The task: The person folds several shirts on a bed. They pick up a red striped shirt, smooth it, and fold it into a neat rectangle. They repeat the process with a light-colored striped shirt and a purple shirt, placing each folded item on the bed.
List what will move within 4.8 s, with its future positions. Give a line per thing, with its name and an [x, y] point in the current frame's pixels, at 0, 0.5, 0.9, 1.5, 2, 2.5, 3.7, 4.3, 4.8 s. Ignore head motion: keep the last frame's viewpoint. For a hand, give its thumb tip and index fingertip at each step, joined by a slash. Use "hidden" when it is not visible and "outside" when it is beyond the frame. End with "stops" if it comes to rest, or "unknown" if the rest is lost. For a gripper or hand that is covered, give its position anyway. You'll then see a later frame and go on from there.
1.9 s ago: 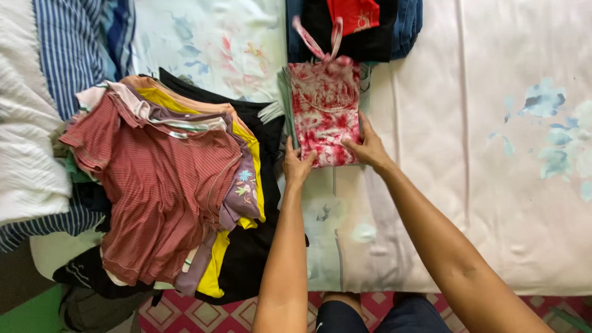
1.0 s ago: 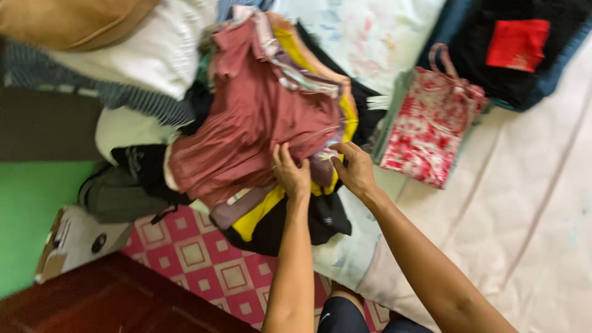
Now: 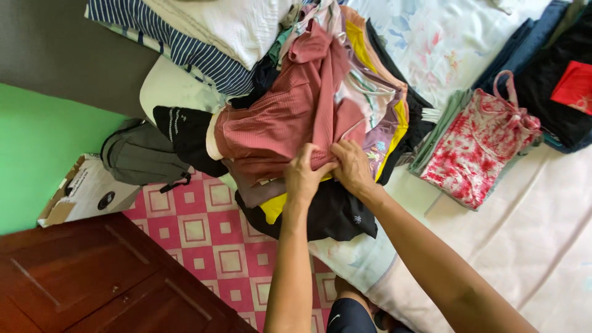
red striped shirt: [294, 116] [355, 214] outside outside outside outside outside outside outside
left hand: [336, 161]/[318, 150] [375, 231]/[377, 223] outside/[488, 327] outside/[563, 324] outside [563, 324]/[549, 327] outside outside outside
right hand: [335, 163]/[334, 154] [429, 260]/[438, 264] outside outside outside outside outside outside outside

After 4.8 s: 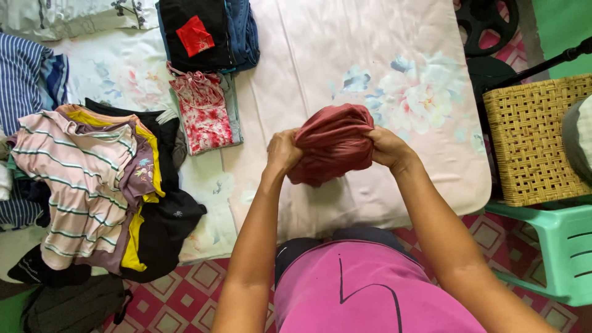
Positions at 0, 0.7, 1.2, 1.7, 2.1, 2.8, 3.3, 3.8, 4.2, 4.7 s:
red striped shirt: [333, 143] [341, 145] [336, 150] [321, 150] [320, 146] [332, 152] [315, 146] [325, 159] [332, 146] [335, 146]
left hand: [299, 147]/[307, 130] [338, 158]/[335, 126] [335, 152]/[342, 137] [321, 139]/[328, 130] [272, 155]/[275, 143] [249, 134]/[249, 131] [279, 140]/[281, 120] [313, 170]/[309, 133] [320, 147]/[311, 129] [287, 143]/[277, 142]
right hand: [357, 126]/[345, 123] [355, 124]/[341, 123] [362, 119]/[357, 123] [340, 130]/[338, 132] [420, 89]/[425, 94] [384, 117]/[372, 115] [344, 124]/[336, 117] [332, 123]/[316, 118] [359, 127]/[350, 124] [370, 127]/[362, 123]

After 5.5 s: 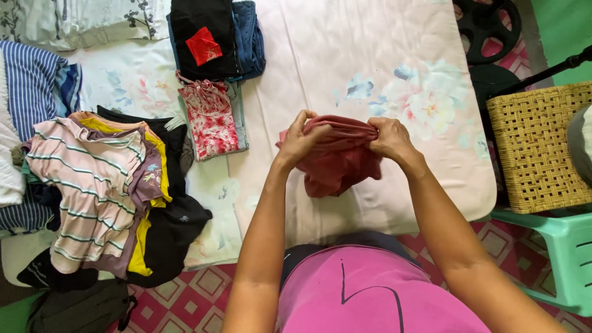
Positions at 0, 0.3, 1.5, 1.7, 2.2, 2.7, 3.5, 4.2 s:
red striped shirt: [338, 154] [335, 152] [337, 158] [334, 149] [307, 163] [316, 142] [311, 143] [325, 128]
left hand: [316, 126]/[315, 125] [322, 134]/[326, 127] [328, 138]/[344, 140] [324, 141]/[335, 135] [242, 144]/[228, 142] [317, 157]/[311, 145] [241, 138]/[236, 131] [272, 83]/[271, 79]
right hand: [371, 141]/[369, 136] [356, 141]/[342, 128] [351, 136]/[345, 139] [357, 125]/[349, 122] [368, 156]/[371, 151] [338, 106]/[321, 106] [371, 125]/[372, 121] [410, 76]/[408, 64]

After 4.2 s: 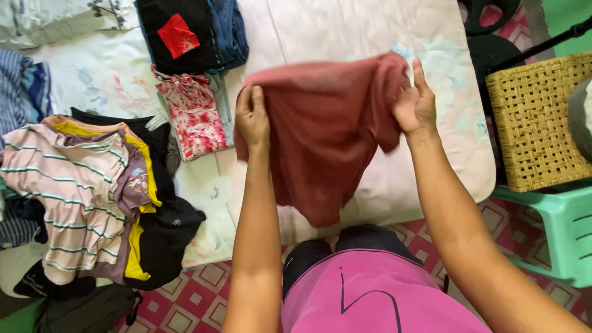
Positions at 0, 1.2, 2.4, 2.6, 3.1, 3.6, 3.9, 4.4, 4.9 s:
red striped shirt: [319, 134] [316, 96] [305, 136] [303, 134] [299, 132] [324, 115] [317, 140] [361, 158] [349, 146]
left hand: [256, 88]/[255, 82] [329, 159]/[326, 153] [240, 187]/[236, 177] [240, 199]/[242, 191] [249, 186]/[246, 184] [204, 142]/[207, 144] [196, 127]/[196, 129] [356, 134]/[353, 126] [309, 127]/[309, 123]
right hand: [412, 72]/[410, 56] [347, 151]/[344, 143] [379, 110]/[373, 100] [362, 129]/[362, 123] [356, 127]/[357, 127] [433, 95]/[434, 94] [431, 85]/[427, 90] [385, 127]/[378, 124] [404, 116]/[399, 126]

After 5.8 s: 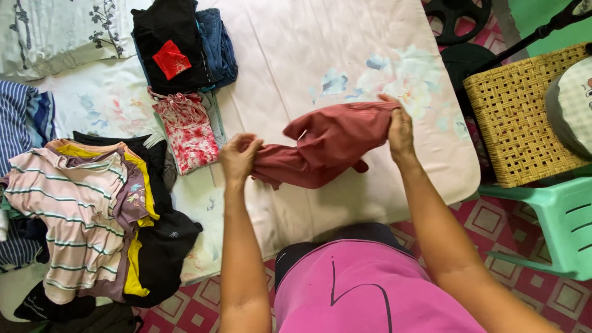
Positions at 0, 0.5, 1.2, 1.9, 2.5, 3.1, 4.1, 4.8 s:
red striped shirt: [326, 143] [304, 176] [292, 168] [329, 137] [319, 142] [320, 146] [296, 118] [297, 120]
left hand: [262, 141]/[255, 136] [225, 177]/[222, 178] [221, 187]/[222, 188] [239, 179]/[234, 164] [199, 158]/[199, 150] [195, 164]/[199, 161] [222, 160]/[219, 156] [257, 174]/[252, 178]
right hand: [396, 106]/[380, 97] [406, 124]/[397, 125] [326, 139]/[334, 143] [427, 100]/[418, 94] [448, 92]/[438, 92] [439, 101]/[433, 99] [376, 106]/[377, 96] [372, 156]/[373, 157]

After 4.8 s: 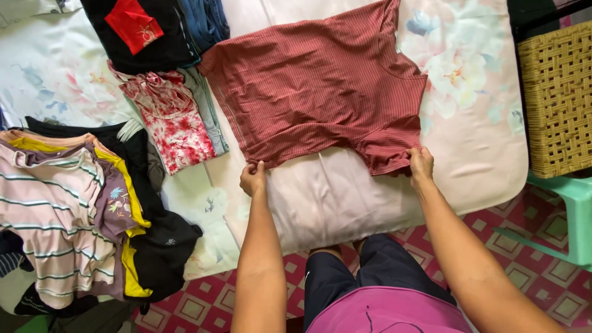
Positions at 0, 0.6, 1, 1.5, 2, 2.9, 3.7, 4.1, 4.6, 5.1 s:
red striped shirt: [314, 93] [317, 103] [323, 108] [322, 114] [319, 141] [328, 152] [338, 158] [337, 157] [334, 158] [351, 160]
left hand: [262, 163]/[255, 166] [274, 169]/[264, 174] [273, 189]/[264, 190] [272, 180]/[264, 187] [264, 191]/[244, 204] [255, 148]/[242, 148] [265, 137]/[254, 135] [267, 133]/[255, 132] [252, 148]/[234, 148] [280, 147]/[264, 146]
right hand: [408, 148]/[408, 149] [413, 156]/[421, 162] [416, 162]/[425, 165] [408, 147]/[424, 147] [408, 167]/[420, 174] [401, 94]/[411, 83] [397, 88]/[400, 91] [403, 89]/[411, 99] [409, 103]/[412, 105] [452, 122]/[455, 124]

